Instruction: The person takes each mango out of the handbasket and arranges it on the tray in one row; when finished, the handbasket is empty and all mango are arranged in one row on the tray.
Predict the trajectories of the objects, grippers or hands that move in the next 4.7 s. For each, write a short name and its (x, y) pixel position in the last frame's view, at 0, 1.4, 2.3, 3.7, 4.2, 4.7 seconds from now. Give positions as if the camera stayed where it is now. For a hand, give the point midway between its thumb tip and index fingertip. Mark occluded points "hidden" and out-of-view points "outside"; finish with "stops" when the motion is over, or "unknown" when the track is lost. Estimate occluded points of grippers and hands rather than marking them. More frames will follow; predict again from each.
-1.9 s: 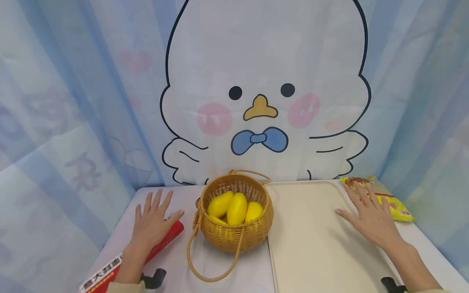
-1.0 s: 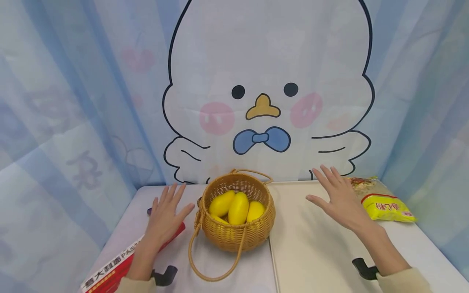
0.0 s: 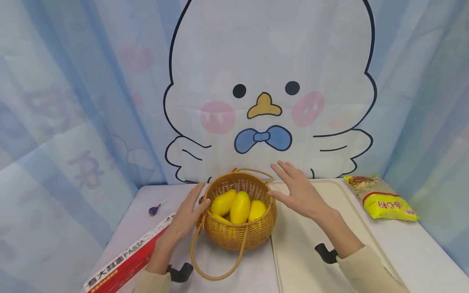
right hand: (271, 178) (237, 192) (235, 200) (231, 205) (229, 206) (229, 196)

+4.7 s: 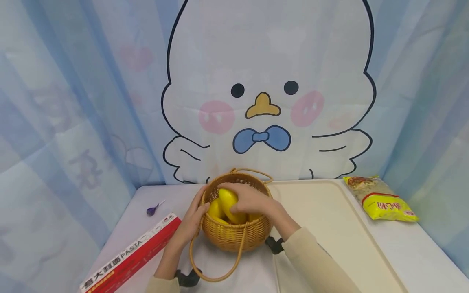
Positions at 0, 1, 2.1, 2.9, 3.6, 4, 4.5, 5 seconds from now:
yellow mango: (231, 205) (240, 184) (277, 174) (282, 192) (277, 198) (275, 195) (274, 192) (274, 191)
right hand: (227, 197) (239, 177) (282, 168) (286, 184) (282, 191) (283, 189) (284, 187) (288, 186)

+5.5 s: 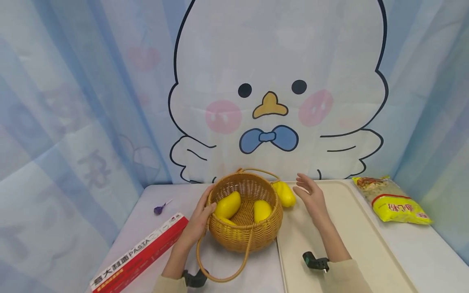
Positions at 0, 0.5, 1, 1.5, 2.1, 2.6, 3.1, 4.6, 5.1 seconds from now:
yellow mango: (262, 212) (262, 212) (262, 212) (262, 212) (260, 217) (255, 215) (250, 214) (245, 219) (240, 212)
right hand: (296, 179) (283, 179) (264, 180) (247, 190) (243, 201) (251, 207) (247, 210) (246, 217) (241, 208)

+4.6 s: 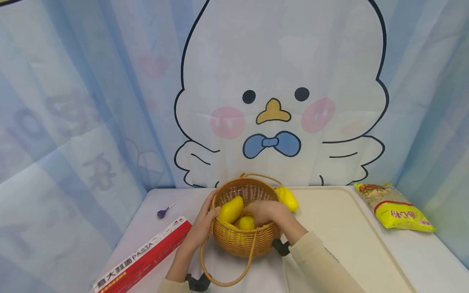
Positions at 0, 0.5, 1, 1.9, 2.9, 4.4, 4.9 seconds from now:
yellow mango: (248, 223) (243, 216) (244, 207) (255, 189) (295, 181) (306, 198) (303, 197)
right hand: (249, 222) (244, 212) (240, 201) (255, 182) (297, 174) (311, 193) (311, 197)

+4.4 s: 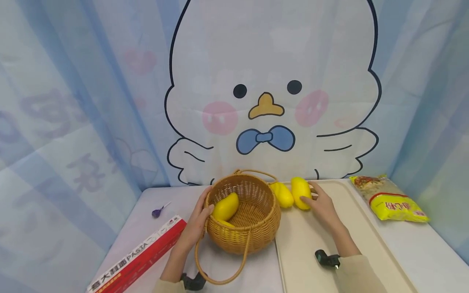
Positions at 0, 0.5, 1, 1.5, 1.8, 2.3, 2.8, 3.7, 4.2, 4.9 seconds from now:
right hand: (306, 188) (306, 192) (308, 187) (298, 181) (287, 181) (259, 192) (235, 199) (226, 220) (227, 224) (227, 229)

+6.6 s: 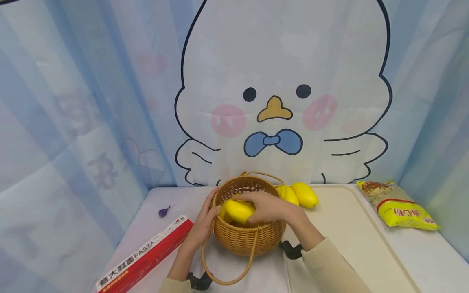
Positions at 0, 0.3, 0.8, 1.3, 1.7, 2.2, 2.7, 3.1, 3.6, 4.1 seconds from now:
yellow mango: (241, 212) (245, 205) (253, 192) (271, 179) (289, 180) (305, 183) (319, 185) (327, 190) (326, 197) (323, 197)
right hand: (242, 209) (244, 202) (253, 191) (273, 179) (291, 178) (306, 181) (320, 183) (330, 188) (329, 193) (328, 195)

